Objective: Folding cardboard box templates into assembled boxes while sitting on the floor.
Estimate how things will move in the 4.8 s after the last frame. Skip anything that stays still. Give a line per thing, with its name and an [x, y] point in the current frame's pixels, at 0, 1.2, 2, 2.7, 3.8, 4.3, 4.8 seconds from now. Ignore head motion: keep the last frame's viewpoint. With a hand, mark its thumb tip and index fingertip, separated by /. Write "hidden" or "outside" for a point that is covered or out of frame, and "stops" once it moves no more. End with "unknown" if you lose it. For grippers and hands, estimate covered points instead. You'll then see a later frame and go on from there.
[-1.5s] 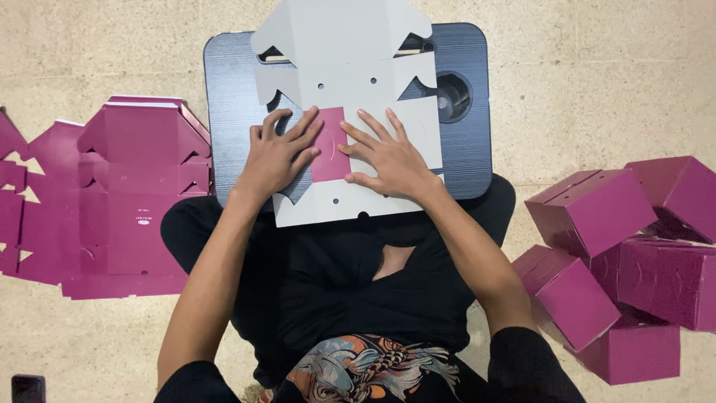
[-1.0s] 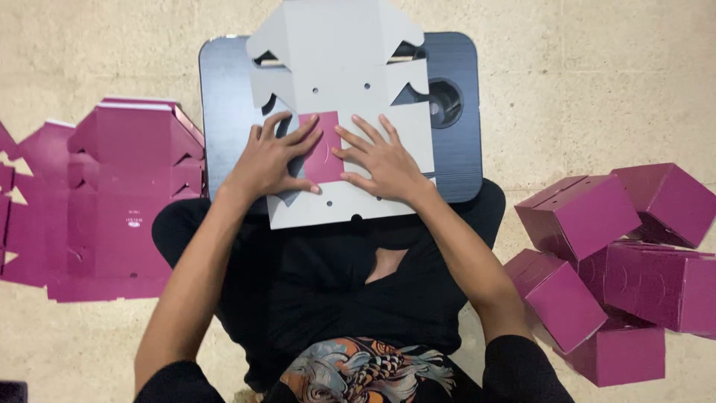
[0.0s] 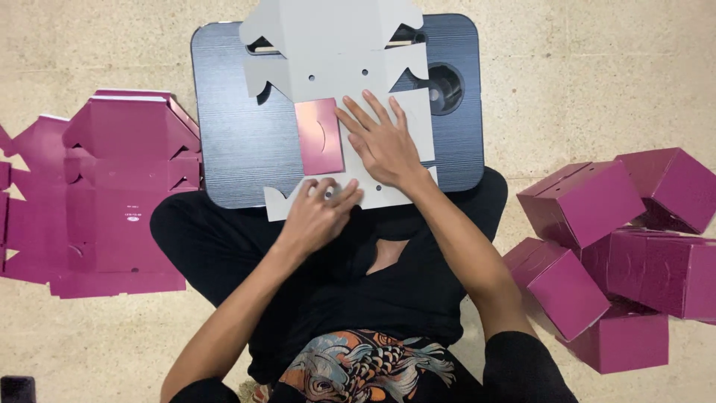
grey and magenta cardboard box template: [339, 91] [352, 97] [343, 100] [348, 110] stops
left hand: [347, 208]/[361, 193] [339, 187]/[337, 172] [315, 171]/[325, 140] [321, 184]/[321, 145] [312, 172]/[321, 150] [318, 183]/[326, 143] [323, 192]/[326, 142]
right hand: [348, 137]/[333, 112] [379, 191]/[379, 182] [389, 153]/[377, 123] [388, 190]/[381, 142] [310, 192]/[305, 118] [339, 192]/[371, 112] [385, 180]/[408, 113]

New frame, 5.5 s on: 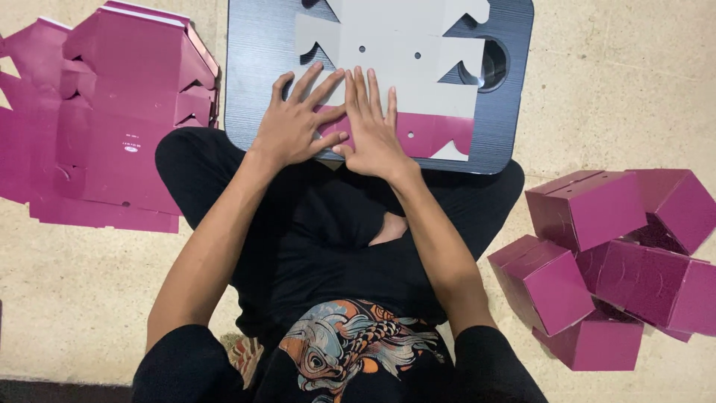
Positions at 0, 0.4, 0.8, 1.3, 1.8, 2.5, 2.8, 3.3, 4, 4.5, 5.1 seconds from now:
grey and magenta cardboard box template: [388, 68] [390, 68] [390, 66] [389, 69] [391, 63] [389, 61] [397, 56] [411, 30] [440, 69] [438, 69] [443, 72]
left hand: [348, 136]/[355, 100] [347, 137]/[361, 99] [349, 141]/[362, 99] [349, 150]/[361, 97] [348, 146]/[354, 114] [354, 169]/[353, 142] [356, 149]/[343, 132] [358, 110]/[335, 85] [337, 94]/[309, 40] [338, 188]/[345, 135] [328, 160]/[336, 130]
right hand: [334, 148]/[349, 75] [341, 148]/[376, 79] [418, 153]/[469, 96] [348, 148]/[375, 74] [402, 156]/[442, 87] [412, 152]/[438, 101] [410, 155]/[448, 104] [376, 157]/[371, 153] [349, 115]/[356, 67] [352, 99]/[367, 59] [363, 97]/[374, 57]

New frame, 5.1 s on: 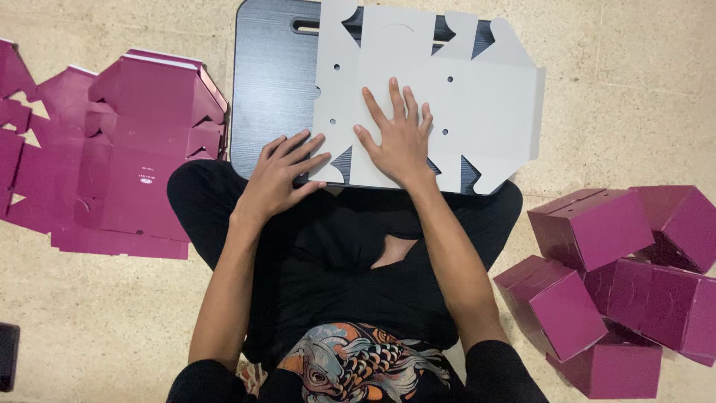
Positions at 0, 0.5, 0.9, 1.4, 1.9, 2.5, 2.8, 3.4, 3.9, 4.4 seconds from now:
left hand: [324, 188]/[331, 159] [321, 157]/[325, 146] [324, 140]/[310, 120] [323, 136]/[321, 120] [319, 138]/[319, 120] [327, 141]/[323, 126] [318, 145]/[319, 131] [324, 151]/[330, 138] [329, 140]/[279, 97] [323, 146]/[255, 98]

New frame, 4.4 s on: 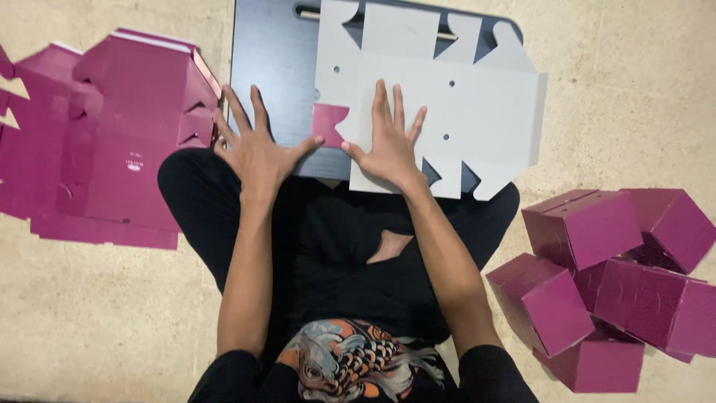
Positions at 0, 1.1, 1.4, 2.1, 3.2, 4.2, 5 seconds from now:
left hand: [324, 141]/[254, 88] [319, 139]/[255, 86] [319, 139]/[256, 85] [313, 141]/[269, 89] [314, 1]/outside [316, 74]/[311, 63] [338, 109]/[339, 83]
right hand: [340, 147]/[375, 84] [324, 137]/[358, 73] [339, 141]/[373, 77] [332, 142]/[375, 79] [334, 140]/[359, 90] [356, 106]/[373, 71] [366, 103]/[387, 69]

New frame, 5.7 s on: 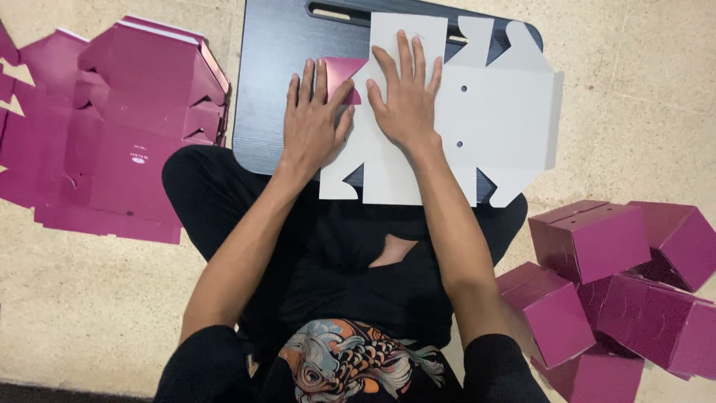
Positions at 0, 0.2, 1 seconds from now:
right hand: [369, 81]/[374, 48] [372, 81]/[378, 48] [364, 88]/[364, 60]

